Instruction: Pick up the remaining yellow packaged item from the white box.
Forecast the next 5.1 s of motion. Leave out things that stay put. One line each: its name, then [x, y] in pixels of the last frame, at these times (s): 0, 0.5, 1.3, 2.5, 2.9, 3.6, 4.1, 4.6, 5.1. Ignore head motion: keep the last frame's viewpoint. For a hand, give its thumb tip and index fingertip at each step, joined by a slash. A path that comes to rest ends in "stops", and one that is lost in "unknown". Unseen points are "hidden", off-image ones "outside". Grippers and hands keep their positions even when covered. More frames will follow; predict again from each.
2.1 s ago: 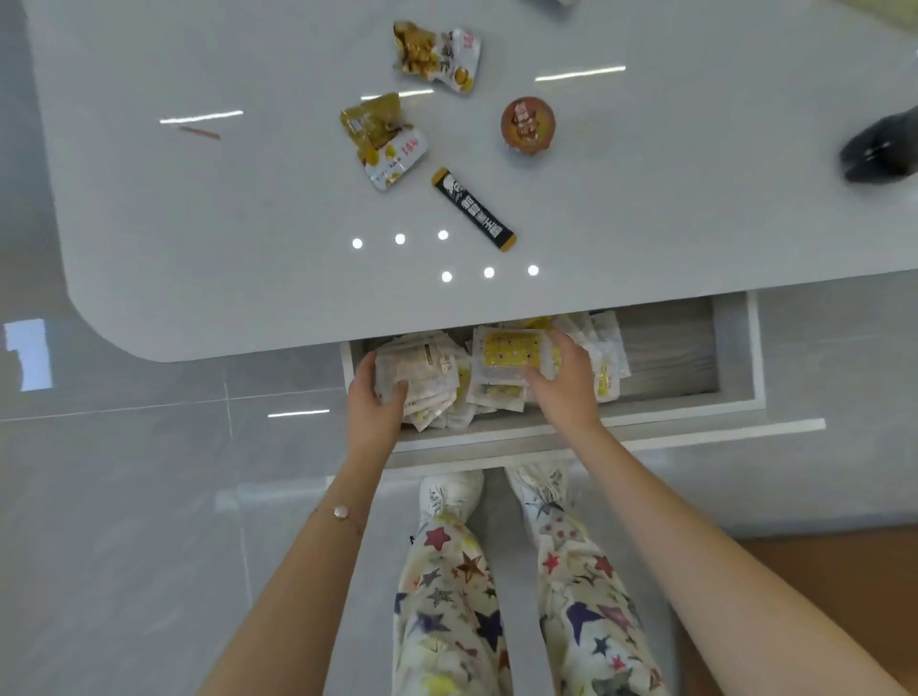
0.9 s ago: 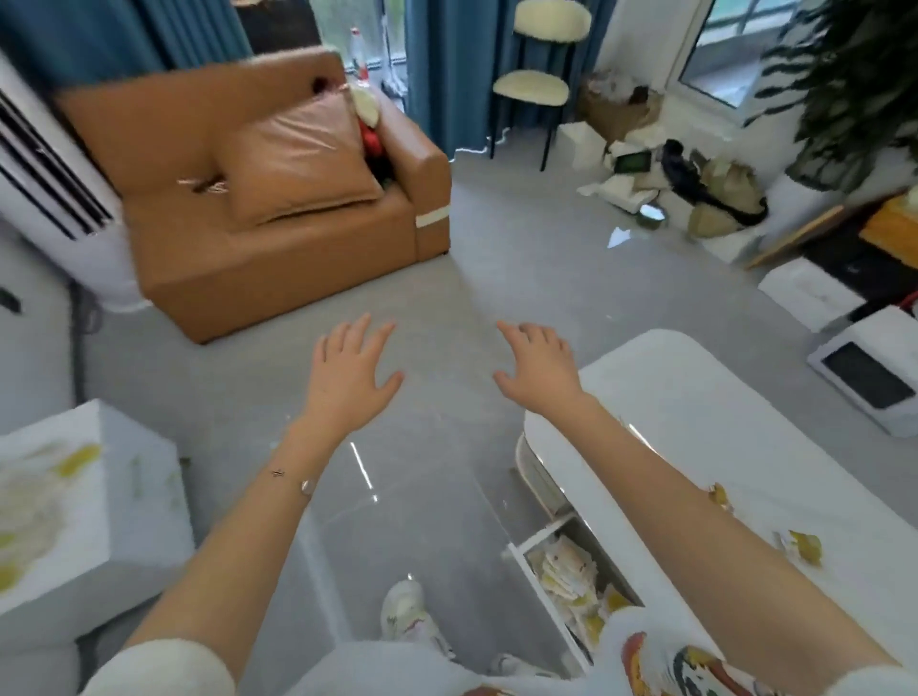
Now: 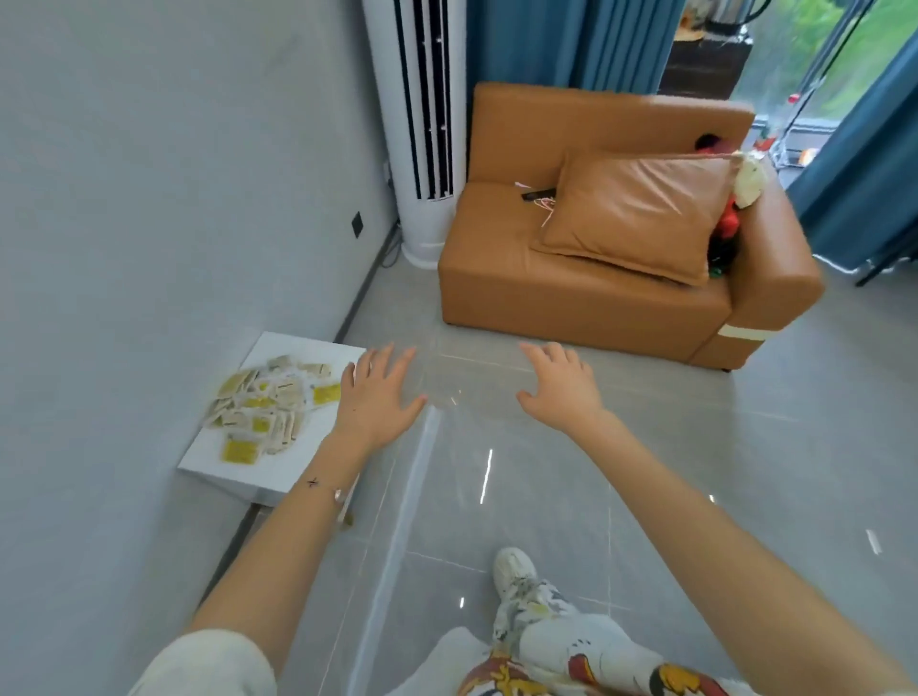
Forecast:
bunch of yellow packets: [397, 319] hidden hidden [245, 436] [253, 437] [259, 443] [260, 440] [259, 433] [210, 463]
bunch of beige-backed yellow packets: hidden hidden [266, 315] [304, 381] [309, 372] [335, 382] [329, 397] [304, 379] [211, 376]
left hand: [423, 390]/[408, 344] [368, 355]/[337, 333] [220, 356]/[194, 366] [265, 417]/[251, 445] [273, 426]/[256, 444] [268, 423]/[253, 454] [271, 430]/[248, 447] [267, 423]/[254, 430] [217, 447]/[201, 466]
right hand: [519, 387]/[525, 342] [435, 313]/[421, 277] [285, 301]/[276, 282] [302, 379]/[304, 364] [311, 366]/[314, 359] [339, 382]/[342, 378] [337, 394]/[337, 388] [314, 372]/[309, 366] [222, 362]/[204, 361]

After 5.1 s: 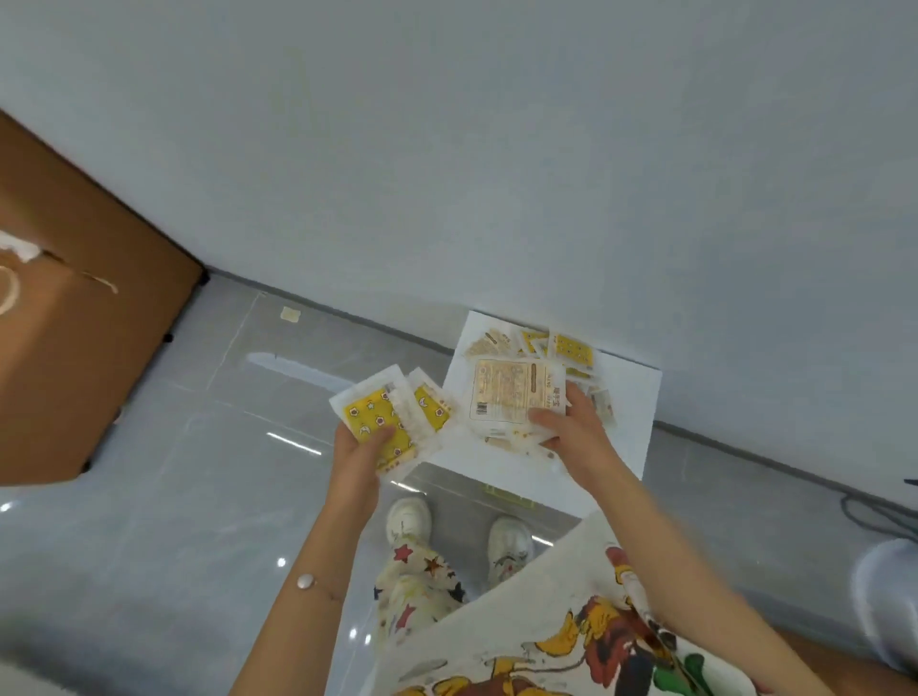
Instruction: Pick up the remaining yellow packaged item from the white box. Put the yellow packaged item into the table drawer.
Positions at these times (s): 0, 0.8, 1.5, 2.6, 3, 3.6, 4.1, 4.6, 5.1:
bunch of yellow packets: [384, 419] outside outside outside outside outside outside outside hidden
bunch of beige-backed yellow packets: [515, 393] outside outside outside outside outside outside hidden hidden
left hand: [394, 433]/[380, 410] outside outside outside outside outside outside outside outside
right hand: [528, 416]/[537, 381] outside outside outside outside outside outside outside outside

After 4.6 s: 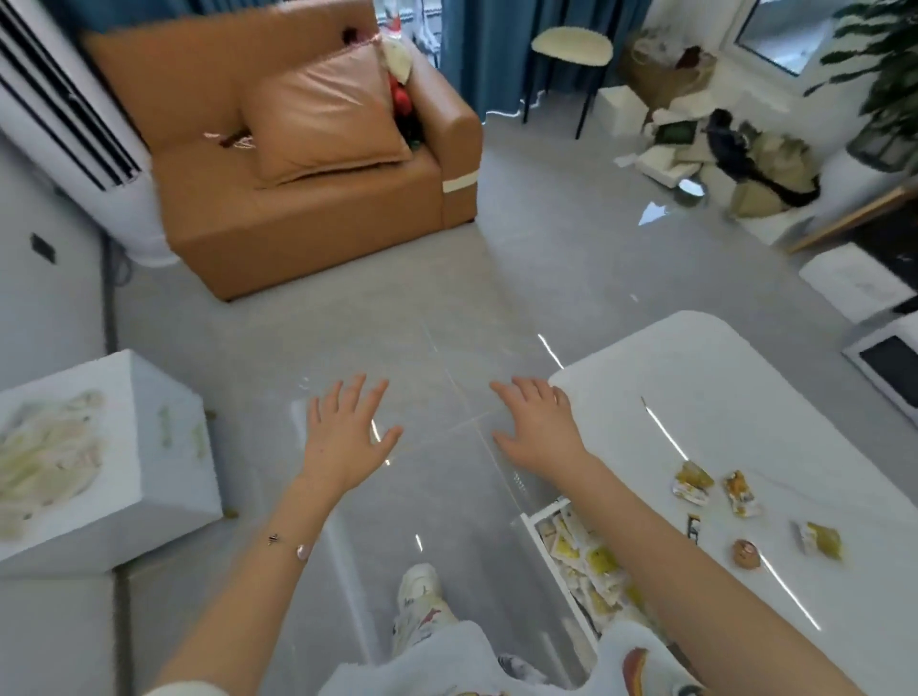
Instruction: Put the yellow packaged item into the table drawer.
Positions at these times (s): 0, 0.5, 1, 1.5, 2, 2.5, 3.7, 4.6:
left hand: [400, 425]/[382, 382] [163, 402]/[137, 381] [127, 357]/[79, 352] [58, 365]/[19, 396] outside [44, 497]/[18, 526] [29, 489]/[30, 505] [40, 475]/[21, 484]
right hand: [495, 429]/[494, 379] [306, 358]/[302, 313] [220, 287]/[199, 255] [103, 305]/[49, 298] outside [1, 429]/outside outside outside

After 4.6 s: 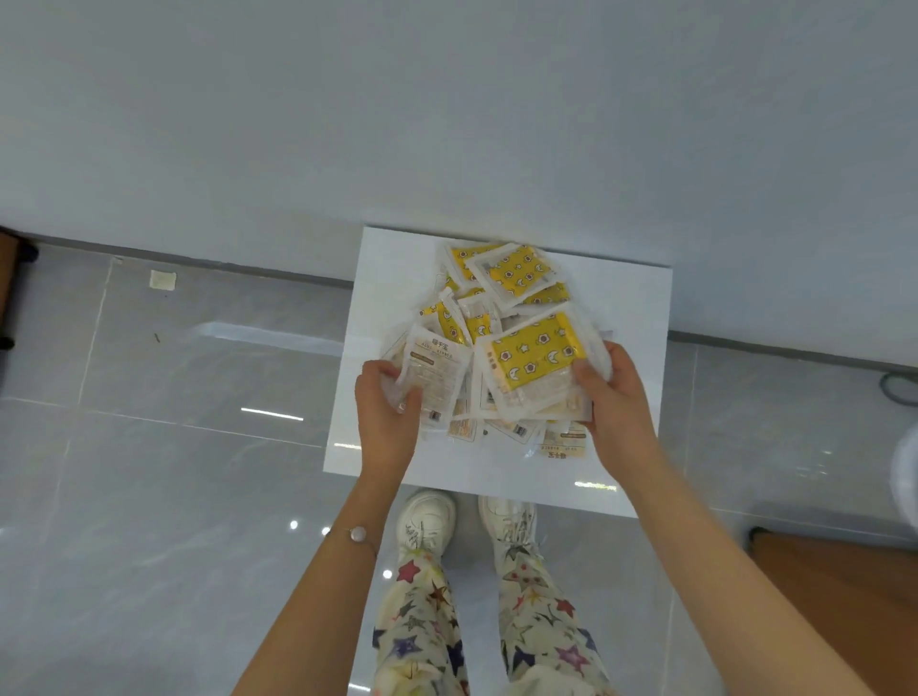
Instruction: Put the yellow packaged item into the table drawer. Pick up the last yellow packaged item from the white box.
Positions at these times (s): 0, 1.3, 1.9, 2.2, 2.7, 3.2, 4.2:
bunch of beige-backed yellow packets: [430, 377] hidden hidden outside outside outside outside
bunch of yellow packets: [539, 359] hidden hidden hidden outside outside outside

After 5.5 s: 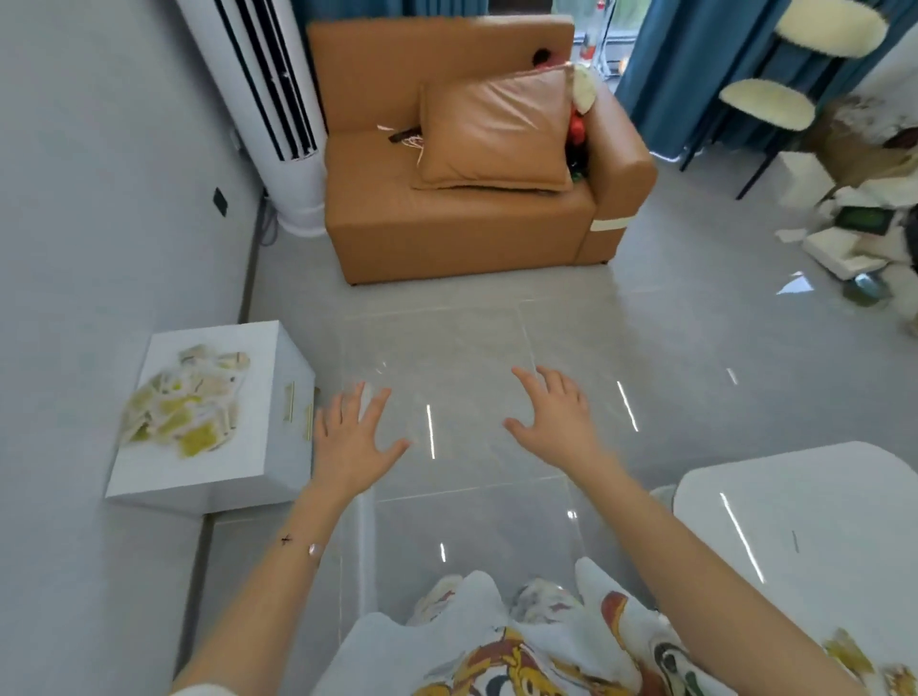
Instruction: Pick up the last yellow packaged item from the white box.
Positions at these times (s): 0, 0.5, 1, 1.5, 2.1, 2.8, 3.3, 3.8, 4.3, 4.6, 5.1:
bunch of yellow packets: [198, 439] [198, 439] [198, 439] [198, 439] [196, 436] [226, 429] [238, 421] [243, 420] [198, 419] [129, 409] [140, 438]
bunch of white and beige packets: hidden hidden [188, 353] [188, 353] [188, 358] [191, 345] [176, 336] [182, 360] [168, 357] [127, 341] [75, 379]
left hand: [408, 436]/[384, 384] [280, 361]/[242, 338] [176, 333]/[125, 349] [138, 368]/[103, 394] [211, 433]/[176, 455] [242, 424]/[210, 445] [261, 418]/[223, 430] [246, 421]/[233, 435] [203, 417]/[192, 429] [134, 400]/[119, 422] [137, 422]/[134, 460]
right hand: [506, 416]/[520, 364] [373, 304]/[369, 263] [256, 252]/[232, 224] [175, 284]/[150, 266] [189, 362]/[185, 344] [192, 341]/[192, 336] [178, 330]/[173, 322] [180, 349]/[177, 348] [160, 344]/[152, 339] [117, 328]/[101, 324] [57, 363]/[20, 370]

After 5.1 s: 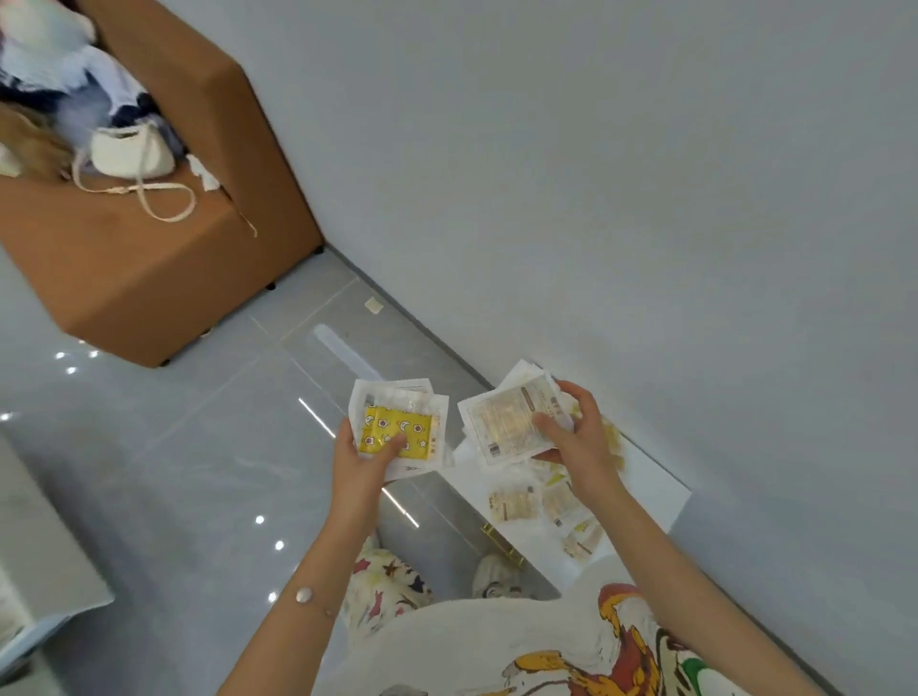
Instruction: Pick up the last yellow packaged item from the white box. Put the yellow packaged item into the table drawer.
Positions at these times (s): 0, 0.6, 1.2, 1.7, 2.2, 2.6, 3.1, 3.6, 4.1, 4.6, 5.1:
bunch of yellow packets: [397, 428] outside outside outside outside outside outside outside outside outside hidden
bunch of white and beige packets: [515, 418] [119, 415] outside outside outside outside outside outside outside hidden hidden
left hand: [406, 436]/[379, 411] outside outside outside outside outside outside outside outside outside [163, 671]/[241, 695]
right hand: [535, 416]/[553, 385] [134, 402]/[145, 364] outside outside outside outside outside outside outside outside outside

